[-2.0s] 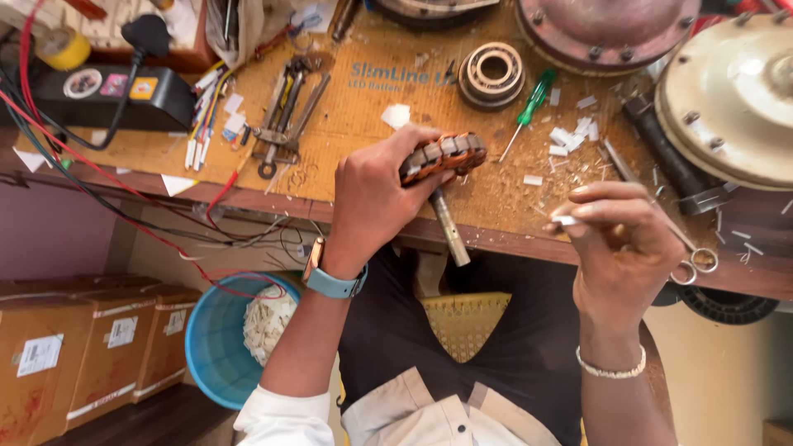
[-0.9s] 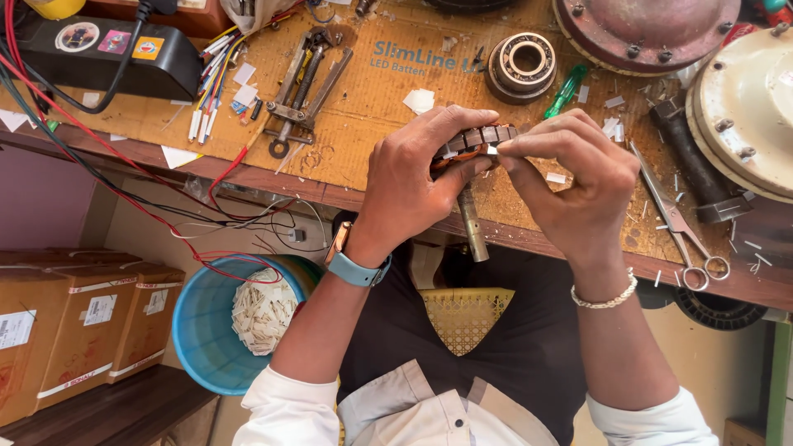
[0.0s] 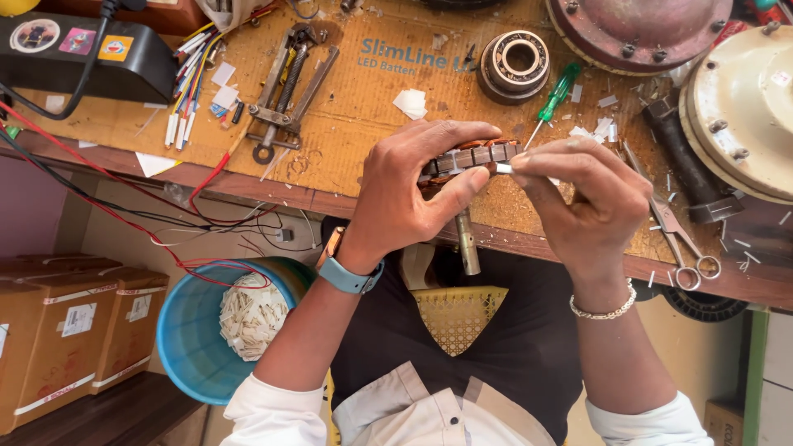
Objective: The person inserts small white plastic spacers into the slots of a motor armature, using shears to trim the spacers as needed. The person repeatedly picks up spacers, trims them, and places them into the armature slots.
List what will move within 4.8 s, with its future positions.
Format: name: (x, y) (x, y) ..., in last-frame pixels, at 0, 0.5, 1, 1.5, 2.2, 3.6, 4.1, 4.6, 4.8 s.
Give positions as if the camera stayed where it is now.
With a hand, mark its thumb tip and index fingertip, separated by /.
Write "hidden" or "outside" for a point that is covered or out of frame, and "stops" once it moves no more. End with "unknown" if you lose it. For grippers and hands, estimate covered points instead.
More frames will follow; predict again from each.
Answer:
copper-wound motor armature: (468, 161) (482, 177) (489, 180) (482, 180) (477, 200) (474, 203) (478, 200) (485, 207) (489, 176)
small white plastic spacer: (504, 168) (506, 187) (510, 189) (505, 186) (497, 215) (489, 237) hidden hidden hidden
left hand: (482, 177)/(490, 133) (495, 196)/(509, 145) (501, 198)/(509, 147) (498, 195)/(506, 146) (480, 224)/(506, 174) (495, 235)/(459, 206) (497, 231)/(458, 217) (508, 238)/(486, 206) (488, 218)/(486, 170)
right hand: (514, 167)/(526, 160) (516, 187)/(526, 179) (521, 204)/(525, 192) (520, 203)/(515, 193) (500, 218)/(526, 176) (491, 239)/(500, 196) (496, 236)/(498, 198) (508, 211)/(514, 186) (498, 190)/(515, 166)

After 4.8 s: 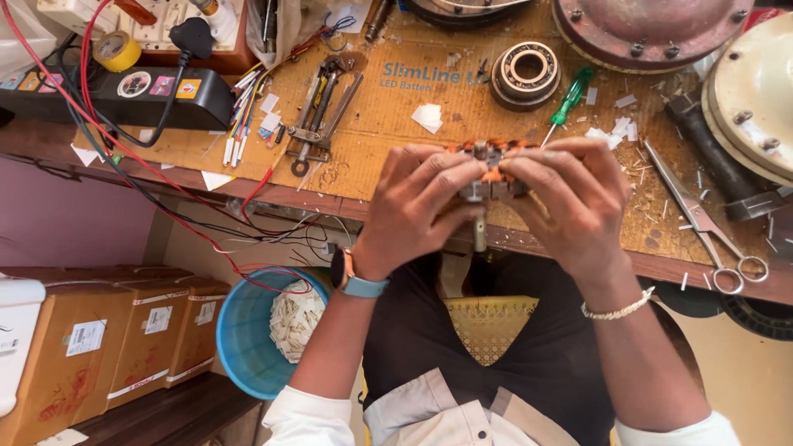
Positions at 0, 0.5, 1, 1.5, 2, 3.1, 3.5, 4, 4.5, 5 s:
copper-wound motor armature: (488, 172) (473, 141) (481, 134) stops
steel shears: (696, 217) (696, 217) (696, 217) (696, 217) (696, 217) (696, 217) (696, 217) (696, 217) (696, 217) (736, 230)
small white plastic spacer: (560, 172) (560, 172) (560, 172) (560, 172) (578, 186) (539, 291) (528, 304) (532, 303) (522, 298) (514, 295)
left hand: (487, 211)/(480, 165) (418, 146)/(412, 104) (377, 133)/(379, 128) (401, 167)/(400, 162) (393, 168)/(392, 166) (532, 318)/(537, 292) (524, 311)/(528, 298) (521, 306)/(525, 301) (518, 305)/(530, 296) (506, 296)/(509, 292)
right hand: (499, 185)/(509, 161) (503, 175)/(516, 123) (643, 139)/(645, 134) (620, 155)/(620, 150) (585, 201)/(591, 187) (545, 299)/(549, 287) (534, 312)/(544, 302) (537, 312)/(543, 306) (535, 307)/(557, 301) (763, 295)/outside

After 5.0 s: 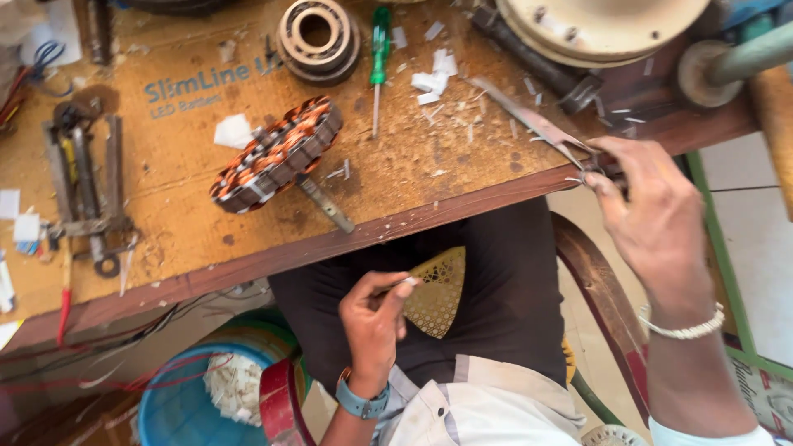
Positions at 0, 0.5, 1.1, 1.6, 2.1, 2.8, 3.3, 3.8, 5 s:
steel shears: (551, 134) (545, 222) (424, 289) (427, 285) (433, 284) (549, 112) (540, 114) stops
small white plastic spacer: (411, 281) (400, 253) (380, 249) (380, 249) (371, 250) (399, 287) (411, 281) (418, 266) (465, 215)
left hand: (406, 284)/(407, 280) (392, 260)/(391, 252) (372, 252)/(375, 247) (372, 253)/(373, 248) (360, 253)/(366, 247) (409, 287)/(398, 269) (414, 289)/(405, 274) (412, 285)/(403, 270) (299, 246)/(273, 225)
right hand: (593, 183)/(603, 145) (499, 297)/(482, 260) (443, 367)/(416, 316) (448, 360)/(426, 316) (455, 347)/(452, 322) (577, 166)/(597, 151) (507, 217)/(495, 190) (434, 268)/(433, 227) (474, 213)/(476, 196)

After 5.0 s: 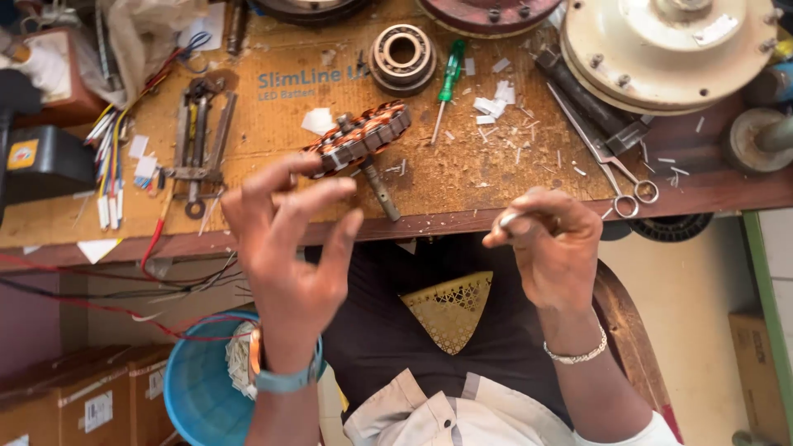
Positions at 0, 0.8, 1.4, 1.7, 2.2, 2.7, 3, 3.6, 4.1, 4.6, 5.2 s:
copper-wound motor armature: (359, 140) (372, 131) (370, 140) (371, 142) (375, 138) (372, 138) (368, 140) (365, 136) (374, 162) stops
small white plastic spacer: (508, 219) (381, 149) (366, 162) (369, 162) (370, 158) (371, 158) (366, 158) (367, 160) (378, 184) stops
left hand: (362, 213)/(347, 189) (358, 183)/(330, 129) (354, 170)/(338, 130) (358, 170)/(345, 131) (360, 167)/(348, 130) (359, 165)/(346, 126) (358, 167)/(345, 124) (359, 170)/(346, 128) (376, 213)/(352, 148) (382, 198)/(341, 156) (385, 190)/(349, 159)
right hand: (517, 220)/(521, 204) (389, 147)/(389, 145) (376, 164)/(375, 160) (382, 166)/(376, 162) (382, 164)/(375, 161) (380, 165)/(375, 163) (379, 171)/(373, 162) (378, 165)/(370, 157) (379, 189)/(379, 146) (377, 193)/(379, 154) (381, 189)/(387, 153)

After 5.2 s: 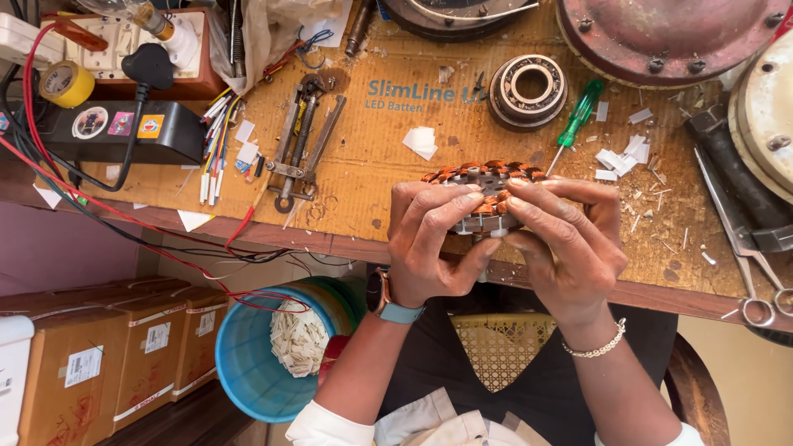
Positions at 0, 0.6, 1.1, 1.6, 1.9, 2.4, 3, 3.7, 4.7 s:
copper-wound motor armature: (486, 199) (483, 199) (487, 206) (487, 198) (492, 196) (483, 192) (479, 184) (487, 183) (487, 183)
small white plastic spacer: (606, 175) (606, 175) (606, 175) (606, 175) (606, 175) (606, 175) (603, 172) (588, 221) (543, 323)
left hand: (501, 235)/(474, 196) (502, 232)/(473, 200) (488, 259)/(474, 203) (497, 219)/(497, 194) (494, 208)/(478, 189) (480, 240)/(489, 177) (444, 219)/(470, 177) (491, 296)/(488, 277) (530, 331)/(537, 329)
right hand: (495, 232)/(515, 198) (498, 228)/(513, 205) (515, 242)/(526, 183) (523, 220)/(528, 173) (519, 218)/(524, 173) (599, 180)/(604, 165) (606, 192)/(609, 169) (605, 225)/(610, 213) (548, 319)/(553, 313)

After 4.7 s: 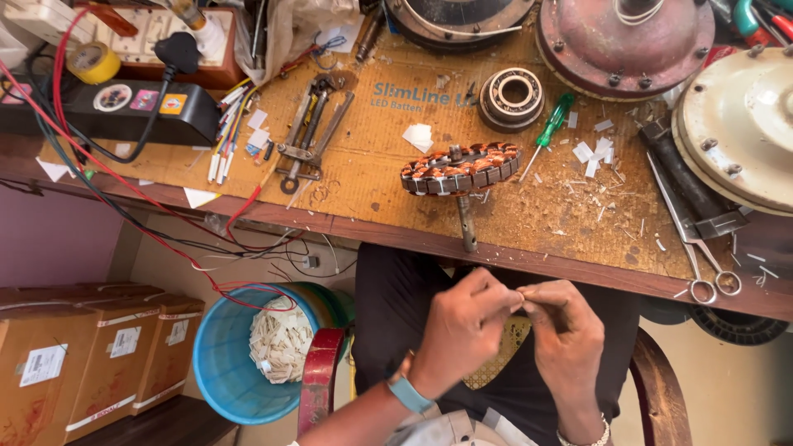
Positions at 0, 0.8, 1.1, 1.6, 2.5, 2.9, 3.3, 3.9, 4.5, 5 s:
steel shears: (688, 234) (688, 234) (704, 249) (650, 315) (536, 331) (554, 329) (698, 237) (657, 229) stops
small white plastic spacer: (520, 301) (549, 313) (564, 320) (557, 284) (539, 280) (527, 271) (512, 268) (532, 280) (543, 299) (529, 287)
left hand: (510, 305)/(516, 301) (525, 314)/(529, 308) (538, 324)/(543, 318) (533, 285)/(537, 283) (527, 282)/(529, 277) (516, 271)/(521, 267) (517, 280)/(523, 267) (540, 291)/(535, 246) (545, 312)/(549, 289) (533, 293)/(542, 281)
right hand: (524, 301)/(528, 294) (738, 288)/(757, 289) (725, 306)/(741, 286) (594, 366)/(602, 327) (524, 398)/(512, 362) (541, 385)/(541, 350) (696, 292)/(729, 269) (554, 290)/(552, 267) (567, 299)/(579, 254) (544, 296)/(557, 286)

